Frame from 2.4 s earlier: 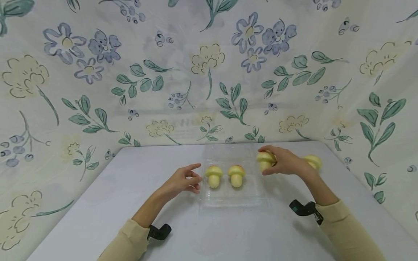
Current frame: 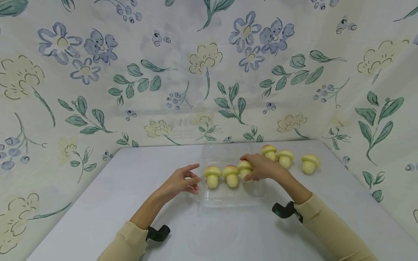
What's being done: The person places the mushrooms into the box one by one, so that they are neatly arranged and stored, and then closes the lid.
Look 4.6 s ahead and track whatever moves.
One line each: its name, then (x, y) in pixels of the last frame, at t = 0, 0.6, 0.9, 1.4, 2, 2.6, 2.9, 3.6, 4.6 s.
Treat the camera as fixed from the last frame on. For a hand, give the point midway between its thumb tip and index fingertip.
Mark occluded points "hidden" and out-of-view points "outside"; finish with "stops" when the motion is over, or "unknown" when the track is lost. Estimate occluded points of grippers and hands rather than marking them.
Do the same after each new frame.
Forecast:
right hand: (231, 168) (232, 167) (232, 166) (233, 165) (235, 163) (239, 163) (245, 161) (265, 154) (282, 151)

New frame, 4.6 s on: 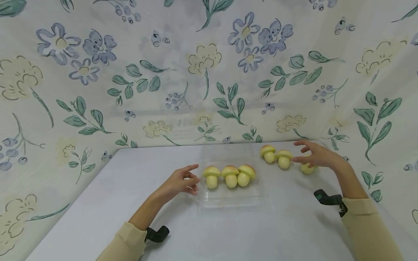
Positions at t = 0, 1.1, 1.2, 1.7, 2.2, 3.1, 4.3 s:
pale yellow toy mushroom: (308, 167) (307, 164) (306, 164) (305, 165) (303, 164) (303, 164) (297, 154)
right hand: (281, 152) (291, 159) (291, 160) (290, 161) (287, 162) (287, 162) (280, 152)

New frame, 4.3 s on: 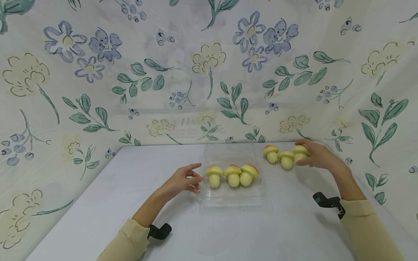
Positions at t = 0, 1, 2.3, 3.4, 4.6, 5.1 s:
pale yellow toy mushroom: (301, 154) (282, 157) (256, 171) (225, 182) (211, 188) (213, 190)
right hand: (283, 152) (266, 155) (241, 170) (209, 182) (200, 184) (203, 184)

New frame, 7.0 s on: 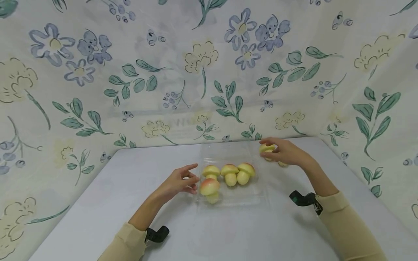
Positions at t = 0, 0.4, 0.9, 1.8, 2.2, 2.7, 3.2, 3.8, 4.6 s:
pale yellow toy mushroom: (283, 164) (283, 164) (283, 164) (282, 157) (281, 157) (282, 157) (282, 156) (278, 149) (268, 147)
right hand: (250, 149) (259, 145) (266, 145) (269, 152) (268, 153) (268, 153) (269, 152) (264, 147) (254, 145)

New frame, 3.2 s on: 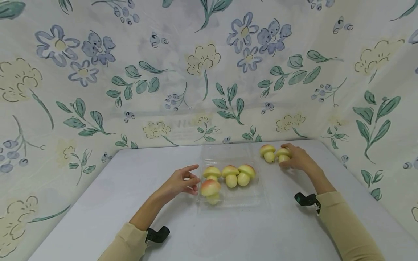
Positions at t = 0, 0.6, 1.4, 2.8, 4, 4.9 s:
pale yellow toy mushroom: (283, 157) (279, 151) (269, 149) (242, 169) (230, 184) (231, 190)
right hand: (270, 154) (265, 149) (255, 147) (228, 168) (218, 183) (222, 185)

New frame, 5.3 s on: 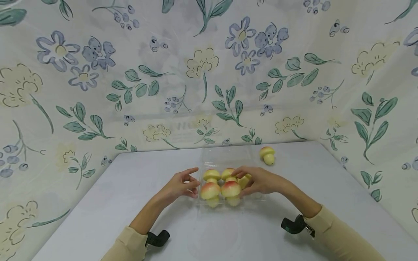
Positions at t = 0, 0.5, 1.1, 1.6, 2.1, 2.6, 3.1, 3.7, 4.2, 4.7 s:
right hand: (226, 184) (234, 169) (243, 161) (252, 155) (256, 152) (253, 152) (255, 154) (255, 154) (253, 156) (249, 157)

